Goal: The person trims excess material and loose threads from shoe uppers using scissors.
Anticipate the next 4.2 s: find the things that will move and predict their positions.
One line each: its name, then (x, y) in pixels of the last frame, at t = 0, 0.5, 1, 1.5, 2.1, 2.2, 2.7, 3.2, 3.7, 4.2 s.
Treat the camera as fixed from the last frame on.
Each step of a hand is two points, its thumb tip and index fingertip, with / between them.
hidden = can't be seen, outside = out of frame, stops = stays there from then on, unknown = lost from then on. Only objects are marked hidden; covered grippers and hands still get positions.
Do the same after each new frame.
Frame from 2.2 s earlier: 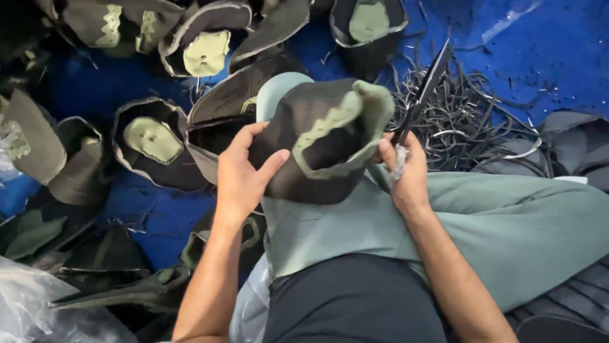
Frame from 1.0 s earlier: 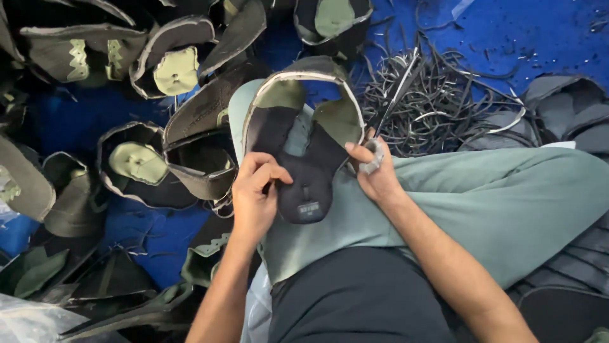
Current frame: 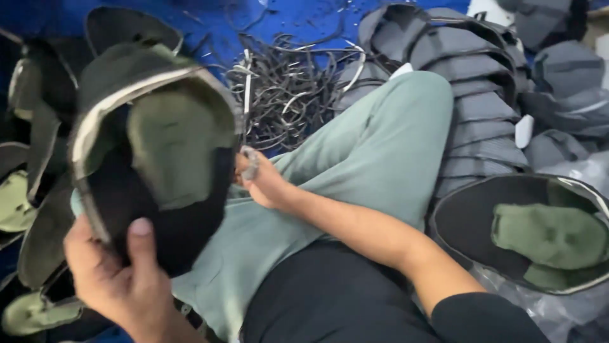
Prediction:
black-handled scissors: (245, 129) (242, 142) (245, 138) (233, 126) (214, 131) (216, 130) (219, 133) (202, 222) (195, 207) (186, 217)
dark olive shoe upper: (133, 29) (133, 29) (133, 29) (12, 139) (127, 202) (130, 201) (137, 202) (128, 205) (120, 204) (129, 201)
left hand: (144, 219)/(108, 205) (425, 206)/(439, 176) (154, 131)/(125, 100) (86, 198)/(44, 205) (154, 260)/(100, 263) (146, 263)/(83, 268) (131, 207)/(112, 213) (98, 221)/(92, 224) (114, 224)/(92, 224) (104, 219)/(95, 225)
right hand: (236, 153)/(226, 155) (228, 156)/(218, 170) (234, 154)/(227, 165) (220, 160)/(215, 165) (196, 185)/(197, 166) (198, 182)/(199, 164) (204, 190)/(207, 171) (246, 258)/(249, 244) (244, 233)/(254, 235) (225, 231)/(244, 237)

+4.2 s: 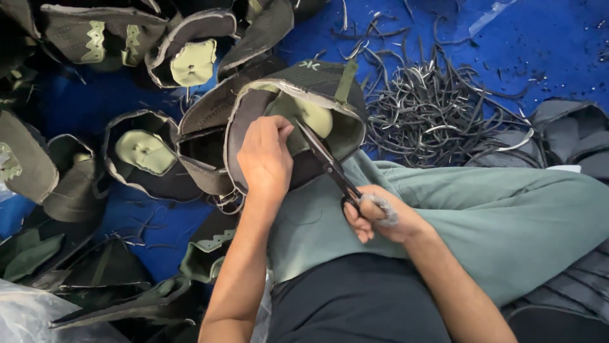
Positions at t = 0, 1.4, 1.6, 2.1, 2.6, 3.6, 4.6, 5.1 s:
black-handled scissors: (333, 170) (355, 170) (355, 176) (357, 175) (335, 192) (327, 220) (359, 194) (363, 197)
dark olive shoe upper: (297, 124) (306, 120) (305, 123) (308, 123) stops
left hand: (286, 126)/(282, 126) (285, 131)/(273, 127) (278, 139)/(270, 131) (272, 189)/(249, 150) (262, 178)/(240, 149) (266, 170)/(264, 167) (257, 167)/(252, 167) (246, 169)/(245, 168)
right hand: (366, 206)/(356, 219) (374, 213)/(364, 221) (388, 222)/(362, 225) (372, 226)/(359, 225) (344, 229)/(373, 207) (376, 254)/(363, 262) (350, 235)/(379, 221) (350, 231)/(379, 222)

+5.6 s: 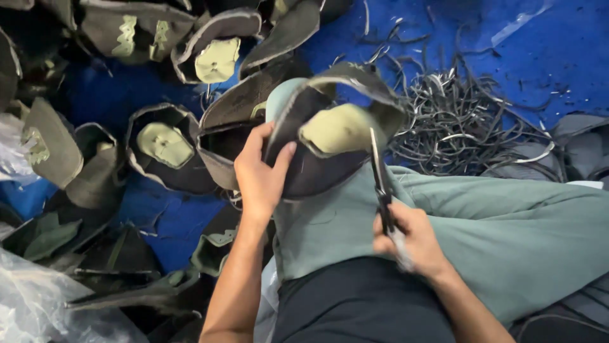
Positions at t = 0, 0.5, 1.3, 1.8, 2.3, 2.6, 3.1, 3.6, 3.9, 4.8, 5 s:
black-handled scissors: (383, 189) (353, 195) (435, 152) (413, 140) (379, 173) (345, 195) (420, 151) hidden hidden (433, 147) (434, 153)
dark olive shoe upper: (333, 131) (358, 124) (325, 103) (340, 131) (264, 95) (261, 99) (294, 114) (529, 62) hidden hidden hidden
dark olive shoe upper: (284, 33) (284, 33) (284, 33) (284, 33) (284, 33) (284, 33) (284, 33) (284, 33) (284, 33) (330, 67) (316, 126)
left hand: (290, 146)/(268, 123) (298, 158)/(295, 147) (286, 190)/(289, 180) (334, 181)/(325, 150) (263, 157)/(243, 141) (264, 167)/(241, 153) (306, 181)/(298, 165) outside (487, 158)/(518, 123) (250, 93)/(245, 74) (269, 157)/(259, 141)
right hand: (367, 244)/(385, 230) (413, 230)/(380, 253) (428, 216)/(396, 205) (366, 172)/(381, 160) (357, 211)/(371, 201) (351, 250)/(345, 222) (413, 206)/(386, 202) (419, 167)/(411, 179) (428, 164)/(415, 162) (417, 170)/(399, 178) (406, 172)/(392, 182)

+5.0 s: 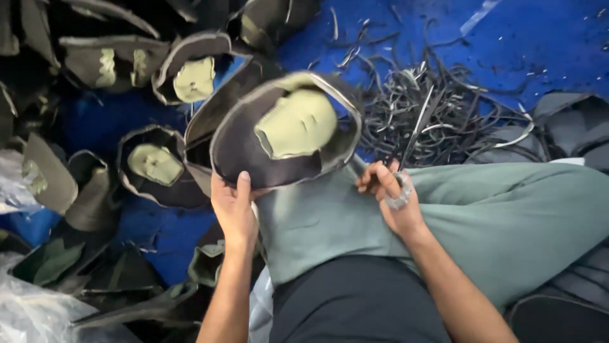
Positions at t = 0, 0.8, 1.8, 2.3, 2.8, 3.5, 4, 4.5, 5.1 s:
black-handled scissors: (410, 145) (328, 189) (307, 169) (330, 190) (352, 187) (328, 187) (323, 184) (309, 172) (334, 149)
dark olive shoe upper: (287, 131) (295, 120) (297, 118) (292, 104) (291, 118) (293, 121) (294, 121) (299, 122) (298, 128)
left hand: (245, 167)/(234, 152) (270, 149)/(269, 144) (250, 140)/(248, 141) (235, 137)/(225, 133) (287, 175)/(273, 165) (277, 149)/(273, 142) (265, 141)/(254, 131) (265, 140)/(258, 140) (254, 133)/(232, 120)
right hand: (384, 167)/(372, 178) (373, 220)/(358, 235) (333, 195)/(344, 214) (349, 228)/(347, 232) (390, 233)/(370, 235) (376, 210)/(359, 231) (351, 222)/(353, 230) (339, 206)/(340, 215) (333, 188)/(363, 180)

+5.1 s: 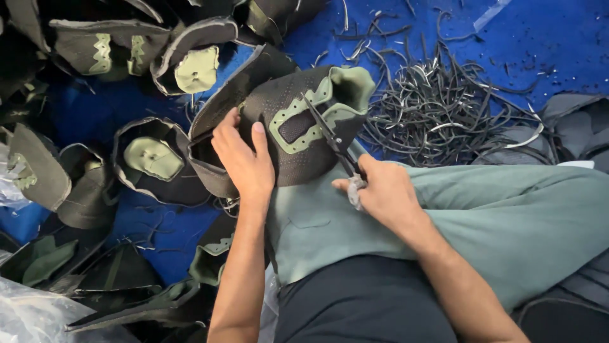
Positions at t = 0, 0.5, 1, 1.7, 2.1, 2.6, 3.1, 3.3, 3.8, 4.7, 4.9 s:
black-handled scissors: (337, 145) (407, 129) (384, 130) (387, 120) (395, 124) (397, 128) (398, 132) (409, 128) (281, 178) (249, 131) (256, 194)
dark olive shoe upper: (304, 122) (309, 118) (308, 123) (304, 125) (325, 131) hidden hidden hidden hidden hidden hidden
dark olive shoe upper: (235, 86) (235, 86) (235, 86) (235, 86) (235, 86) (235, 86) (235, 86) (225, 44) (153, 18) (240, 8) (250, 5)
dark olive shoe upper: (207, 164) (207, 164) (207, 164) (207, 164) (207, 164) (207, 164) (207, 164) (225, 150) (221, 95) (125, 68) (124, 70)
left hand: (256, 126)/(232, 111) (286, 197)/(296, 189) (306, 151)/(271, 103) (271, 179)/(263, 153) (287, 119)/(274, 104) outside (223, 119)/(197, 102) (220, 55)/(201, 42) (164, 8)/outside (189, 123)/(166, 117) (179, 100)/(157, 82)
right hand: (335, 185)/(366, 177) (362, 183)/(361, 147) (344, 164)/(357, 143) (346, 154)/(356, 143) (357, 159)/(365, 149) (372, 133)/(353, 140) (381, 138)/(371, 145) (383, 141)/(369, 149) (355, 191)/(286, 241) (283, 152)/(268, 177) (314, 210)/(276, 240)

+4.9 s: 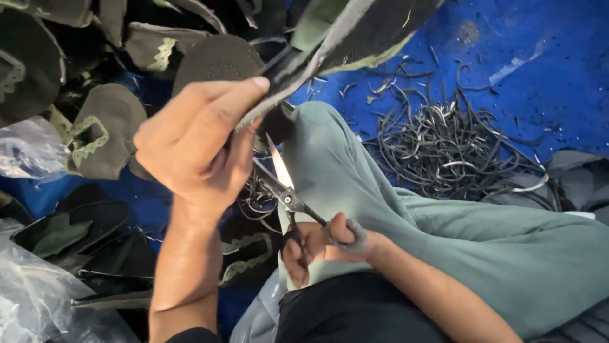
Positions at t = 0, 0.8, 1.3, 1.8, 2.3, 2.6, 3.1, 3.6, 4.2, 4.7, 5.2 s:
black-handled scissors: (289, 199) (433, 171) (370, 213) (349, 212) (346, 208) (349, 209) (338, 196) (367, 199) (375, 213) (358, 196) (340, 196)
dark olive shoe upper: (347, 38) (331, 149) (341, 144) (340, 141) (341, 142) (344, 146) (342, 145) (345, 147) (318, 129) (326, 124) (324, 125)
dark olive shoe upper: (226, 71) (240, 98) stops
left hand: (261, 103)/(255, 84) (281, 163)/(266, 148) (320, 191)/(326, 179) (301, 170)/(298, 169) (288, 162)/(287, 151) (296, 157)/(296, 147) (267, 153)/(266, 155) (301, 153)/(277, 132) (314, 202)/(311, 182) (313, 160)/(317, 146) (294, 159)/(296, 157)
right hand: (344, 221)/(298, 246) (420, 202)/(402, 209) (414, 251)/(389, 261) (396, 239)/(374, 257) (386, 238)/(373, 251) (394, 233)/(362, 242) (367, 233)/(362, 246) (388, 236)/(376, 244) (398, 267)/(375, 260) (392, 237)/(363, 246) (376, 229)/(362, 247)

